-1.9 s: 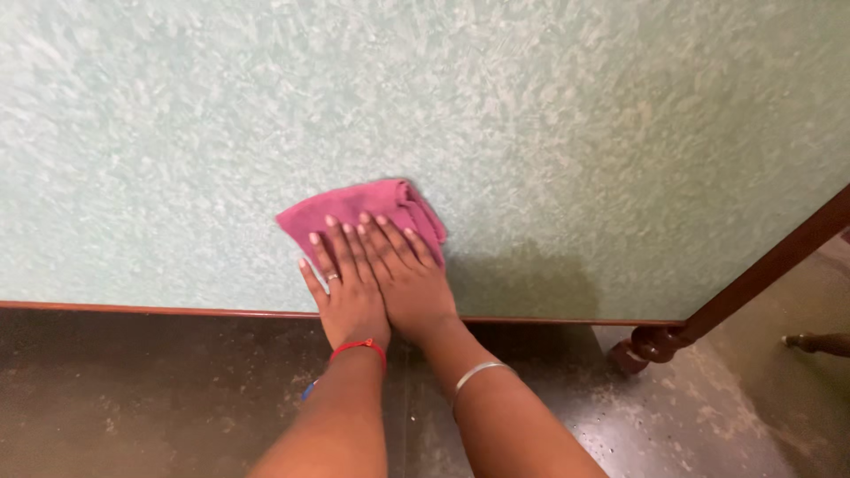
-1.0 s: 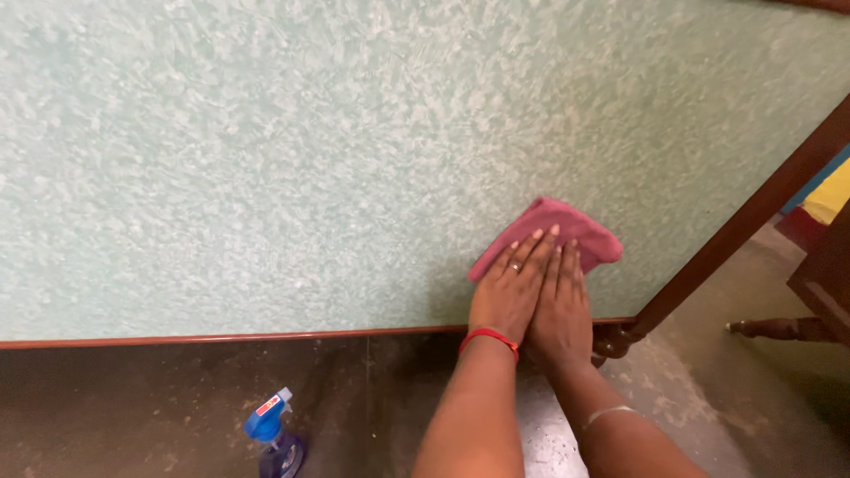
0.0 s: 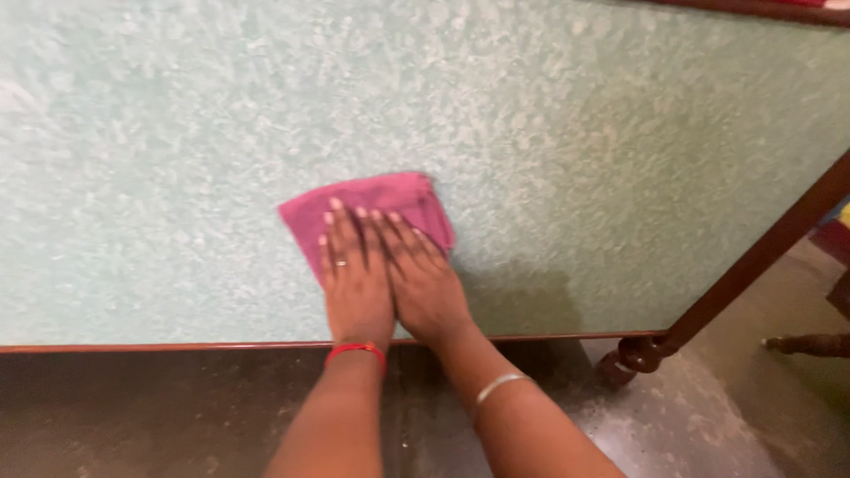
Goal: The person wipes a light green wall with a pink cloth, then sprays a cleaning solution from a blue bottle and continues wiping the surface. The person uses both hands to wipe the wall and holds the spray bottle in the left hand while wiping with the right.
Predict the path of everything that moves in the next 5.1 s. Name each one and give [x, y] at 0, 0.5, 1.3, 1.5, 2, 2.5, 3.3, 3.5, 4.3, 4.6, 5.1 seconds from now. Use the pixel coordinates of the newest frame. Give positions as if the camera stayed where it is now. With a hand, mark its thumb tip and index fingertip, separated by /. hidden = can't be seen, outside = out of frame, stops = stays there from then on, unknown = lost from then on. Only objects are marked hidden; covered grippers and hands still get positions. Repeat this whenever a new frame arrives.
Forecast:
pink cloth: [371, 220] [614, 248] [324, 155] [298, 168] [518, 138] [685, 207] [291, 108] [290, 104] [674, 195] [662, 223] [467, 47]
left hand: [375, 257]/[364, 209] [616, 282]/[637, 241] [356, 239]/[298, 156] [338, 236]/[270, 166] [528, 212]/[519, 131] [653, 247]/[693, 201] [359, 202]/[259, 114] [375, 173]/[270, 107] [655, 246]/[702, 196] [646, 259]/[683, 218] [454, 129]/[450, 31]
right hand: [390, 275]/[376, 232] [574, 313]/[613, 257] [328, 231]/[312, 171] [308, 233]/[291, 184] [528, 210]/[529, 140] [629, 251]/[693, 206] [310, 175]/[279, 113] [327, 168]/[295, 115] [645, 244]/[701, 206] [614, 258]/[684, 223] [457, 118]/[466, 29]

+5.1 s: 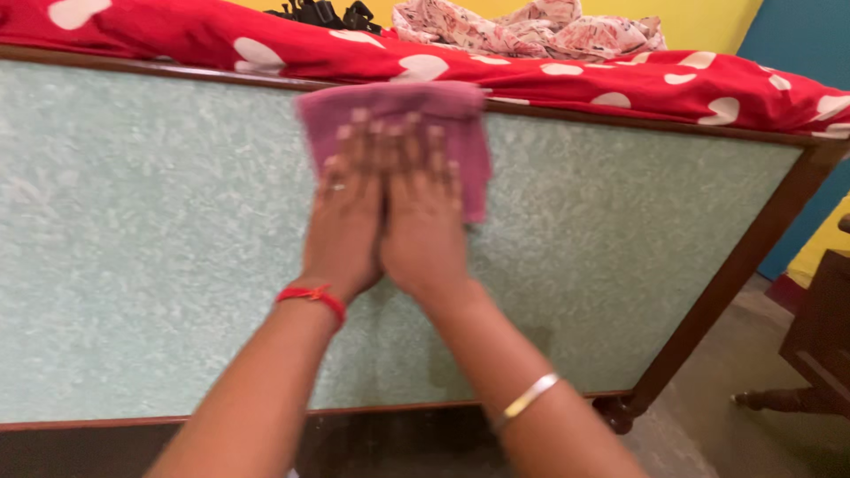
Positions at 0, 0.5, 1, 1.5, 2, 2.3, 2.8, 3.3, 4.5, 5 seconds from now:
pink cloth: [397, 143] [303, 151] [591, 206] [556, 185] [270, 177] [268, 191] [547, 254] [527, 257] [560, 307] [437, 284]
left hand: [391, 210]/[381, 131] [360, 203]/[285, 143] [583, 256]/[604, 204] [518, 231]/[541, 185] [309, 255]/[250, 179] [319, 233]/[250, 185] [537, 292]/[557, 245] [498, 292]/[523, 250] [551, 350]/[563, 304] [410, 337]/[415, 288]
right hand: [391, 202]/[394, 131] [325, 211]/[303, 146] [569, 256]/[621, 214] [503, 233]/[559, 180] [255, 243]/[242, 175] [289, 248]/[255, 190] [520, 303]/[560, 252] [483, 292]/[523, 249] [555, 370]/[573, 309] [418, 335]/[426, 284]

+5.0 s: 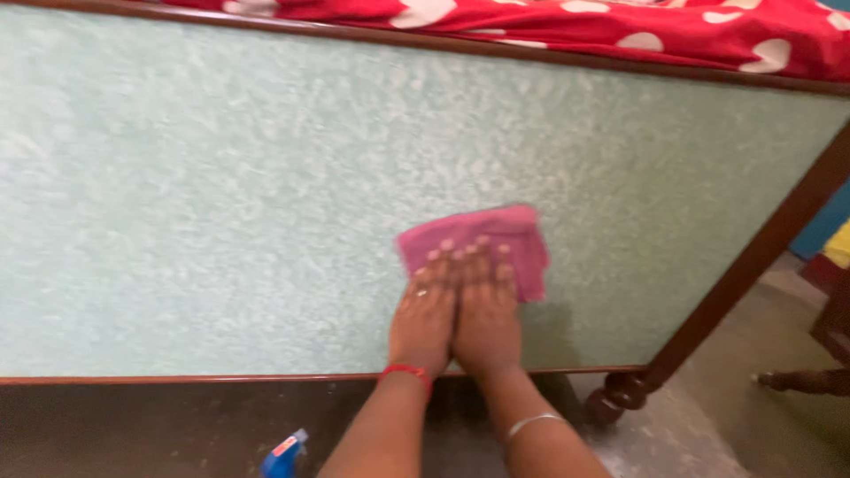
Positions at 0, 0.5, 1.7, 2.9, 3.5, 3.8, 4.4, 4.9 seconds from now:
pink cloth: [475, 252] [369, 252] [509, 149] [631, 162] [308, 194] [498, 128] [594, 159] [311, 244]
left hand: [445, 306]/[452, 257] [385, 304]/[352, 254] [441, 185]/[463, 150] [216, 103]/[134, 38] [213, 119]/[139, 52] [215, 118]/[145, 54] [222, 118]/[153, 52] [237, 128]/[164, 59]
right hand: [455, 304]/[466, 252] [379, 297]/[361, 257] [448, 188]/[478, 144] [587, 169]/[637, 122] [281, 238]/[250, 201] [446, 169]/[457, 113] [551, 157]/[596, 125] [286, 290]/[256, 260]

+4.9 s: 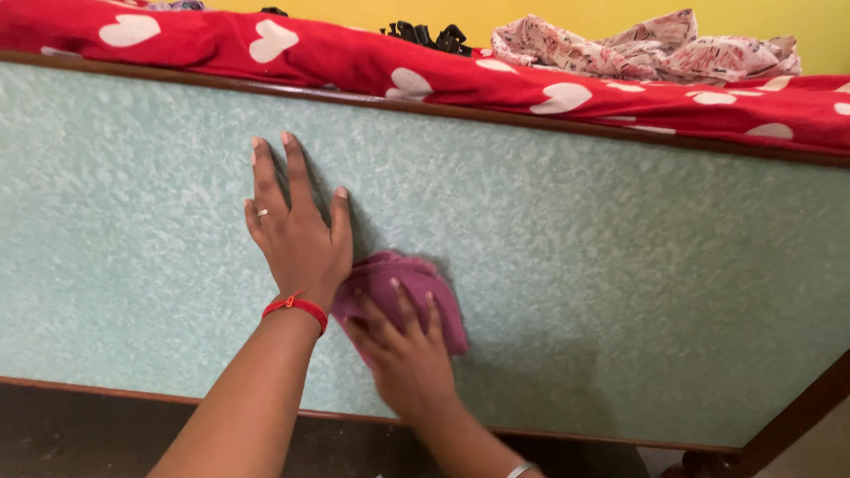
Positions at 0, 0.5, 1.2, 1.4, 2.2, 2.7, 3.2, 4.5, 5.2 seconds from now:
pink cloth: [398, 305] [709, 290] [398, 339] [410, 338] [523, 354] [425, 356] [710, 323] [479, 253] [598, 233]
left hand: [341, 195]/[287, 138] [362, 219]/[309, 165] [352, 220]/[293, 175] [350, 223]/[291, 177] [360, 223]/[307, 172] [364, 230]/[311, 177] [371, 228]/[322, 172] [324, 228]/[263, 180] [364, 226]/[331, 162]
right hand: [371, 352]/[346, 318] [640, 303]/[692, 257] [384, 382]/[353, 351] [430, 379]/[381, 350] [512, 400]/[481, 354] [445, 394]/[407, 361] [665, 330]/[733, 302] [415, 295]/[423, 243] [534, 239]/[597, 194]

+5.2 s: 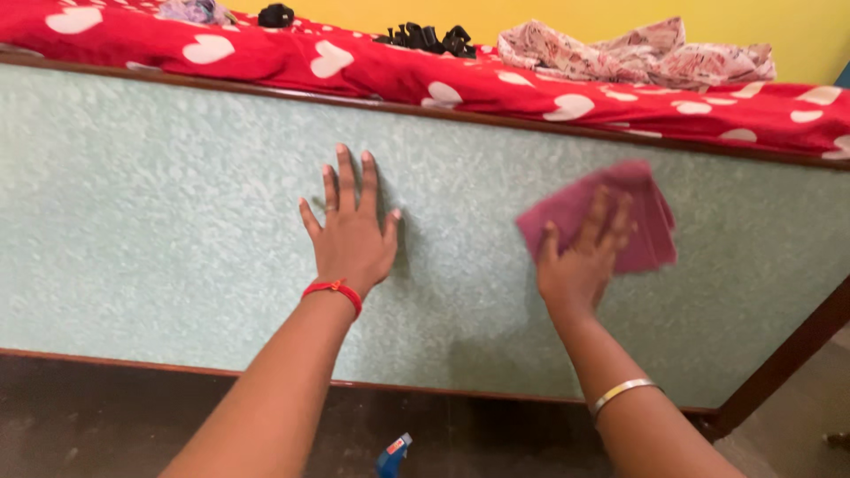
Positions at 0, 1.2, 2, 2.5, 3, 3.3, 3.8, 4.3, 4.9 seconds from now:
pink cloth: [604, 220] [646, 217] [478, 344] [536, 287] [600, 223] [482, 256] [619, 256] [514, 266] [545, 249]
blue spray bottle: [392, 461] [392, 461] outside [403, 452] [394, 390] [350, 334] [335, 260] [284, 216] [227, 250]
left hand: [395, 214]/[367, 155] [397, 415]/[397, 343] outside/[410, 437] [443, 415]/[437, 406] [444, 331]/[434, 330] [409, 260]/[402, 255] [412, 200]/[396, 242] [335, 139]/[364, 220] [286, 150]/[325, 225]
right hand: [546, 226]/[604, 185] [597, 223]/[643, 201] [466, 388]/[446, 363] unknown

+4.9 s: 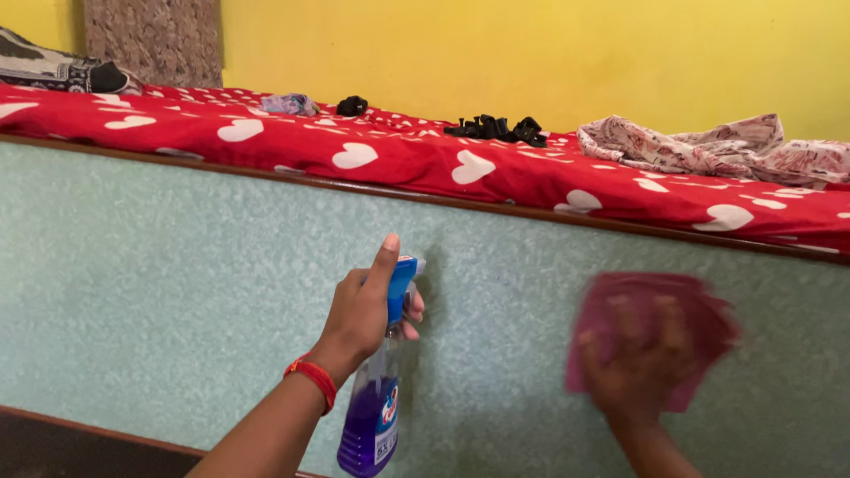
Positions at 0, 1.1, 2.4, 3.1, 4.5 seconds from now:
pink cloth: [649, 339] [568, 302] [663, 292] [476, 319] [440, 415]
blue spray bottle: [380, 372] [353, 342] [357, 350] [358, 343] [354, 350]
left hand: [389, 237]/[416, 306] [359, 228]/[377, 280] [348, 236]/[379, 262] [348, 232]/[375, 258] [372, 239]/[380, 267]
right hand: [587, 335]/[621, 302] [521, 319]/[540, 270] [600, 313]/[634, 257] [430, 348]/[432, 314] [414, 458]/[386, 428]

